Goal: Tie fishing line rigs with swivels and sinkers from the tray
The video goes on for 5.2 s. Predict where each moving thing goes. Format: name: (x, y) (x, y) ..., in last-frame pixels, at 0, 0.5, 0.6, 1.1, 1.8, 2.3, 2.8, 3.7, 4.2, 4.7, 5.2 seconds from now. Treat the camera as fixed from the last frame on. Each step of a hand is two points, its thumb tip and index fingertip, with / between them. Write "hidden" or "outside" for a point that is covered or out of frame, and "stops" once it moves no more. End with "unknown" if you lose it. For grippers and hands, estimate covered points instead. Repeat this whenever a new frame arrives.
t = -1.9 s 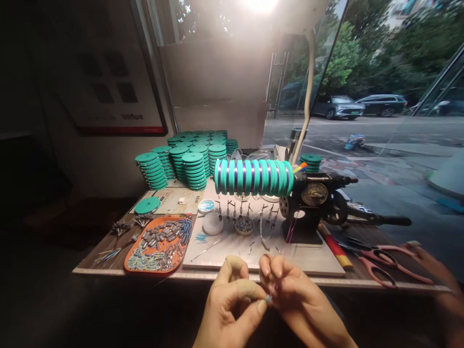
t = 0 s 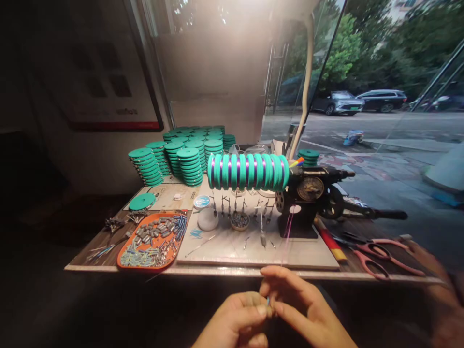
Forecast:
pink fishing line rig with swivel: (268, 304) (269, 308) (249, 297) (239, 274) (244, 267) (263, 300) (268, 301) (266, 301) (264, 285) (268, 270) (289, 309)
left hand: (275, 312)/(279, 328) (274, 305)/(265, 318) (267, 301)/(254, 319) (239, 278)/(242, 289) (234, 286)/(251, 287) (265, 300)/(261, 311) (271, 295)/(266, 304) (274, 295)/(266, 310) (267, 286)/(255, 297) (265, 286)/(281, 290) (297, 311)/(289, 311)
right hand: (274, 303)/(264, 278) (276, 327)/(279, 343) (256, 310)/(259, 319) (236, 258)/(245, 269) (236, 256)/(236, 264) (274, 313)/(268, 314) (258, 307)/(254, 313) (267, 290)/(264, 304) (252, 259)/(252, 269) (249, 246)/(249, 252) (311, 343)/(290, 327)

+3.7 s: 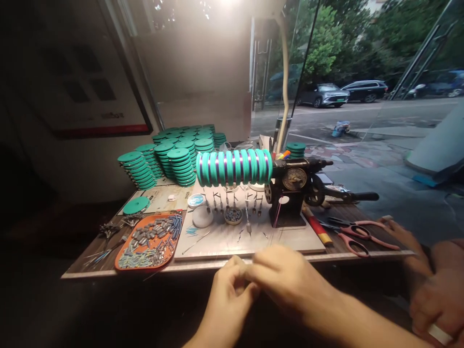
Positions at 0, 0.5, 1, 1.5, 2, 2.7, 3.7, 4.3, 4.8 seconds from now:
pink fishing line rig with swivel: (257, 286) (255, 273) (259, 258) (279, 291) (265, 277) (244, 276) (238, 272) (223, 263) (234, 273)
left hand: (264, 280)/(257, 294) (258, 273)/(247, 284) (256, 273)/(270, 275) (285, 292)/(279, 293) (256, 282)/(265, 288) (247, 276)/(239, 277) (239, 272)/(234, 276) (217, 280)/(234, 269) (233, 273)/(225, 275)
right hand: (256, 275)/(255, 289) (243, 250)/(245, 259) (241, 238)/(242, 244) (297, 317)/(280, 307) (273, 319)/(269, 333) (255, 309)/(243, 299) (245, 297)/(238, 294) (201, 243)/(203, 249) (239, 294)/(233, 292)

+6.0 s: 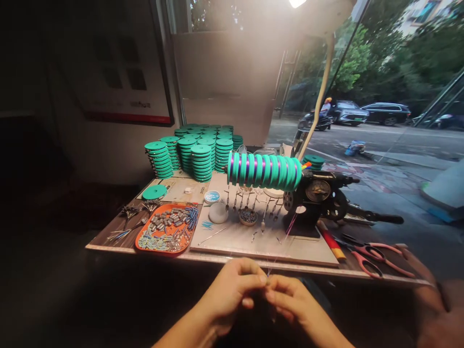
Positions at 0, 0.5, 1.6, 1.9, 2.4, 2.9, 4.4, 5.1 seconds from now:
pink fishing line rig with swivel: (268, 279) (245, 256) (241, 249) (242, 251) (256, 268) (247, 264) (270, 280) (267, 275)
left hand: (271, 282)/(263, 282) (242, 271)/(256, 263) (236, 264)/(251, 254) (245, 266)/(253, 264) (257, 268)/(248, 271) (243, 268)/(254, 268) (274, 278)/(271, 288) (270, 274)/(267, 285)
right hand: (264, 291)/(271, 306) (227, 239)/(233, 245) (225, 233)/(230, 236) (223, 240)/(226, 243) (259, 288)/(249, 283) (247, 266)/(251, 277) unknown

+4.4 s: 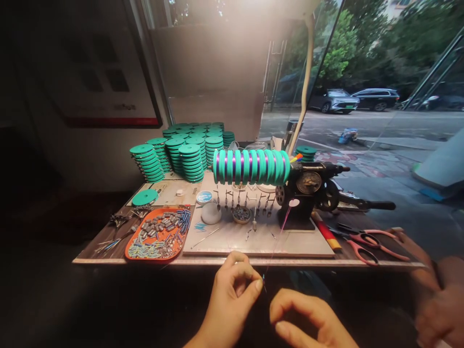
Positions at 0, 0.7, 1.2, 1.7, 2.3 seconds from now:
pink fishing line rig with swivel: (263, 281) (260, 276) (245, 269) (244, 262) (262, 278)
left hand: (266, 279)/(264, 289) (263, 275)/(261, 286) (252, 271)/(259, 280) (245, 270)/(251, 275) (264, 281)/(256, 281)

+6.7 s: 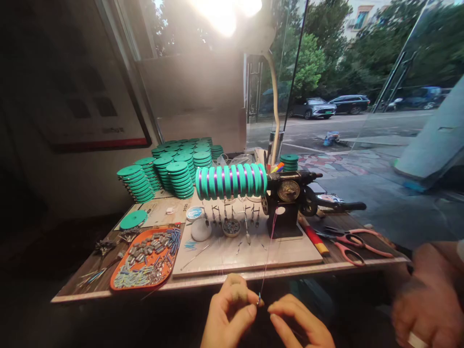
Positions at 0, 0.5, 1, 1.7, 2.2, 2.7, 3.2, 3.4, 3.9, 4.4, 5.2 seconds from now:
left hand: (259, 306)/(260, 308) (262, 313)/(262, 309) (263, 308)/(263, 309) (263, 310)/(262, 308) (262, 309)/(262, 307) (262, 308)/(261, 308) (263, 303)/(261, 307) (263, 304)/(261, 308) (255, 321)/(260, 309) (258, 318)/(257, 309) (264, 319)/(256, 308)

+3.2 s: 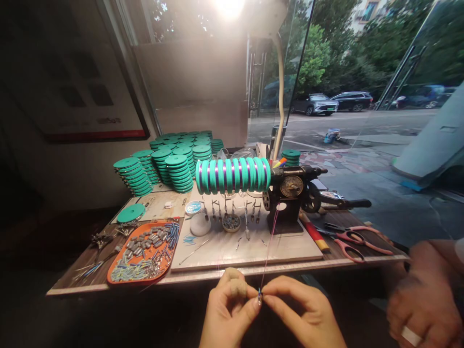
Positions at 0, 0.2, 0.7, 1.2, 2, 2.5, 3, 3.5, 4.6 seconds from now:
left hand: (263, 299)/(261, 304) (263, 300)/(261, 304) (255, 317)/(260, 305) (258, 314)/(257, 305) (264, 316)/(256, 304) (280, 302)/(262, 300) stops
right hand: (265, 297)/(262, 300) (263, 290)/(261, 291) (264, 289)/(262, 294) (262, 291)/(257, 299) (263, 294)/(255, 299) (271, 295)/(262, 297) (275, 312)/(271, 321) (277, 325)/(259, 308) (272, 310)/(258, 305)

